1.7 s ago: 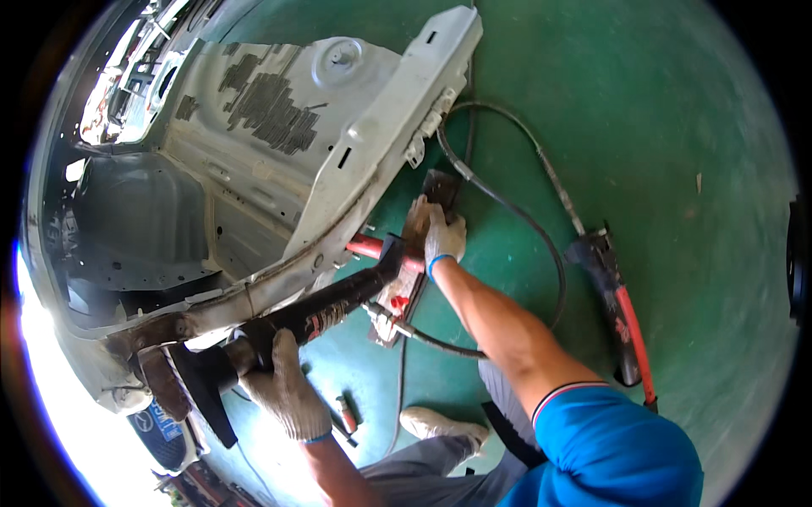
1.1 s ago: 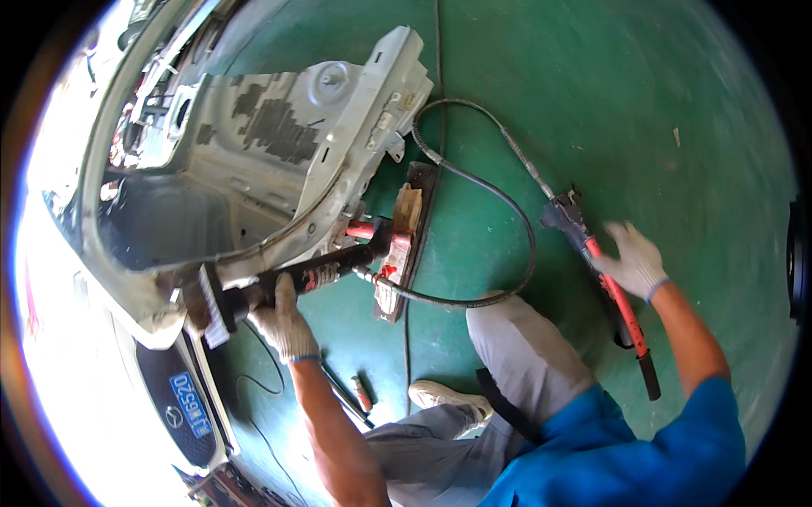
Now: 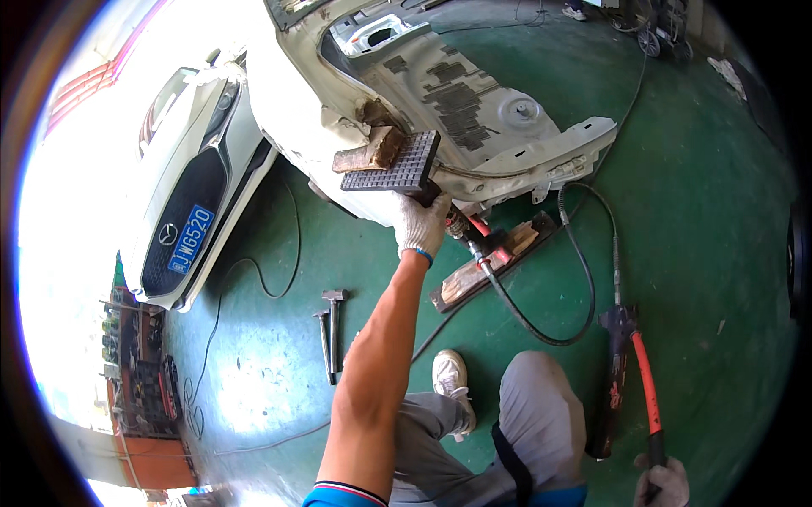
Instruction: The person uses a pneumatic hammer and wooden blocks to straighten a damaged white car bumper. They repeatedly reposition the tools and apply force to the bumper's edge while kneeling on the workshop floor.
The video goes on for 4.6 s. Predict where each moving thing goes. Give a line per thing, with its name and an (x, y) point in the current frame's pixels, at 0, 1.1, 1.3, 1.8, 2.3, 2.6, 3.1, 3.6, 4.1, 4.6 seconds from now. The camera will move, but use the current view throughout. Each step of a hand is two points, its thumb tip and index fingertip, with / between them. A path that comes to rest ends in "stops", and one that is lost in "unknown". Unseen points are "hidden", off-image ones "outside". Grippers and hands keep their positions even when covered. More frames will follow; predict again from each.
hydraulic hand pump with red lever: (637, 378) (627, 386) (613, 387) (612, 388) (613, 386) (619, 388) (617, 388) (613, 388) (609, 390) (607, 391)
right hand: (646, 472)/(635, 459) (620, 479)/(623, 466) (589, 472)/(597, 465) (596, 471)/(599, 466) (596, 475)/(603, 464) (614, 474)/(614, 462) (607, 473)/(610, 461) (602, 474)/(605, 462) (595, 472)/(601, 460) (593, 473)/(600, 463)

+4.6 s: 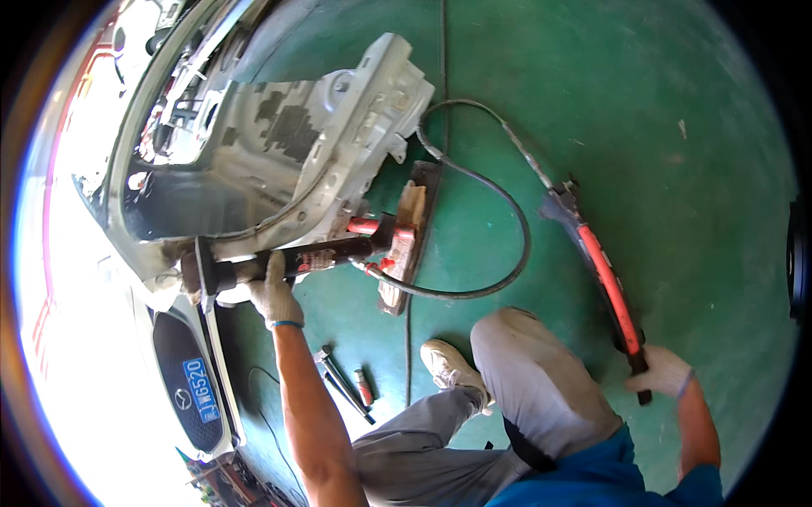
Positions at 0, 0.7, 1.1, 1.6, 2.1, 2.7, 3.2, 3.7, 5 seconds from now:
right hand: (636, 385)/(639, 367) (670, 385)/(656, 359) (658, 384)/(651, 363) (650, 391)/(644, 365) (647, 388)/(642, 360) (645, 387)/(638, 362) (648, 390)/(642, 367) (638, 383)/(636, 372) (618, 358)/(622, 346)

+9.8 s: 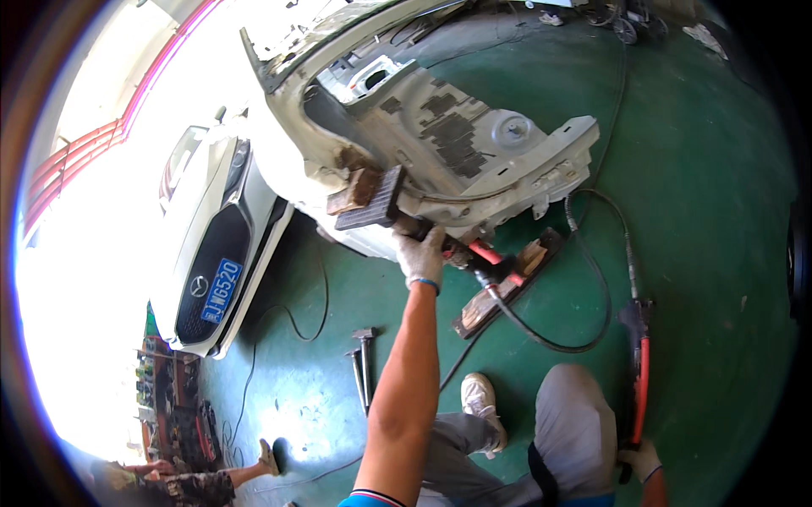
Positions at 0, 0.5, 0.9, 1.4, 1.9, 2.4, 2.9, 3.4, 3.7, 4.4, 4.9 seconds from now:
black hydraulic ram with flat plate: (447, 248) (484, 264) (488, 262) (485, 267) (481, 265) (485, 266) (484, 255) (481, 275) (471, 311) (460, 362) (466, 363)
hydraulic hand pump with red lever: (638, 380) (646, 380) (644, 378) (650, 376) (644, 375) (649, 378) (621, 352) (593, 290) stops
left hand: (432, 229)/(410, 225) (488, 242)/(462, 241) (490, 240)/(464, 237) (487, 246)/(460, 243) (487, 247)/(455, 240) (480, 239)/(468, 239) (484, 235)/(475, 229) (484, 252)/(482, 252) (449, 303)/(446, 296) (433, 342)/(435, 347) (440, 349)/(442, 353)
right hand: (619, 454)/(622, 446) (625, 462)/(630, 451) (624, 459)/(628, 448) (628, 457)/(630, 447) (624, 457)/(625, 446) (631, 458)/(635, 448) (631, 335)/(645, 311) (526, 310)/(526, 276) (500, 326)/(492, 299) (493, 379)/(492, 365) (491, 375)/(493, 361)

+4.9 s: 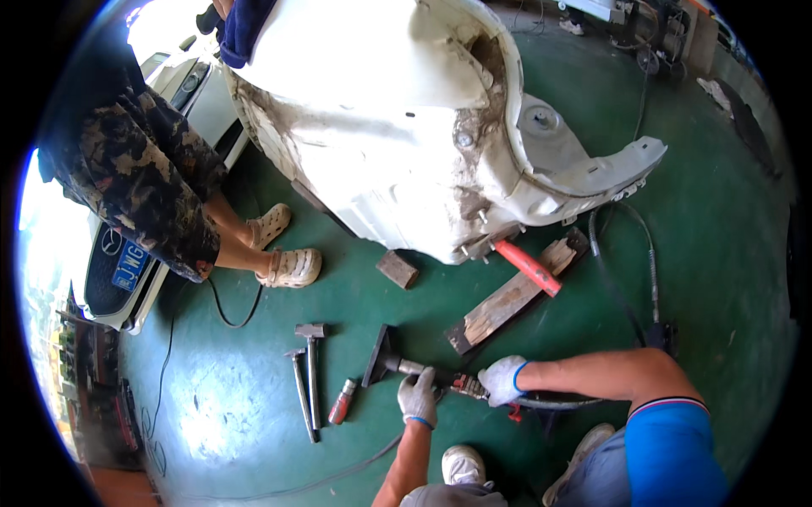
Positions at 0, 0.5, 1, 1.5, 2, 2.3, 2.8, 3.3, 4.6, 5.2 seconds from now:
light worn wooden plank: (516, 293) (516, 293) (516, 293) (516, 293) (536, 311) (551, 321) stops
red metal tube: (527, 267) (527, 267) (515, 259) (514, 264) (512, 267) (508, 270) (499, 265) stops
left hand: (428, 366)/(426, 368) (428, 374)/(418, 372) (412, 377)/(397, 368) (507, 331)/(491, 288) (505, 349)/(505, 311) (506, 362)/(512, 325) stops
right hand: (496, 402)/(493, 382) (496, 391)/(502, 379) (534, 300)/(539, 289) (539, 292)/(546, 278) (539, 294)/(548, 282) (534, 299)/(541, 289) (506, 282)/(518, 271) (512, 277)/(522, 266) (512, 289)/(520, 271) (512, 291)/(522, 272)

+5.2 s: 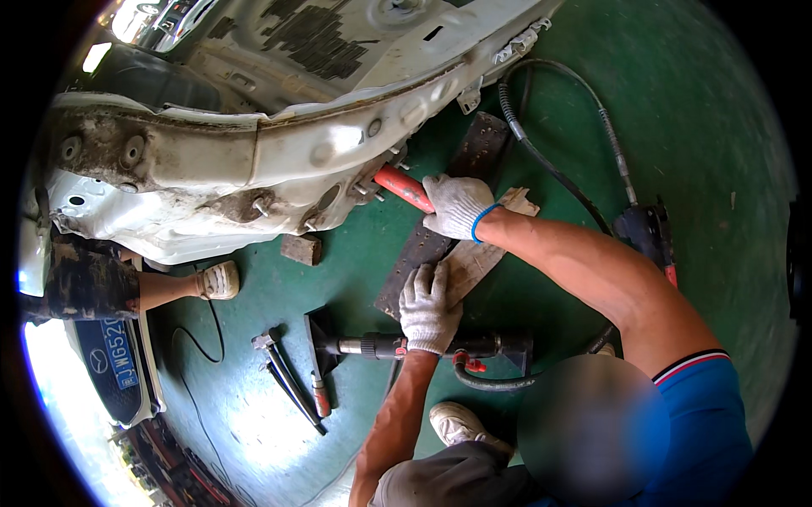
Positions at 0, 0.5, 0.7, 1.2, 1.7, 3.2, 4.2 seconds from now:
right hand: (430, 219)/(435, 190) (431, 219)/(435, 190) (431, 218)/(435, 190) (429, 218)/(433, 192) (428, 218)/(433, 192) (453, 206)/(442, 187) (457, 210)/(448, 186)

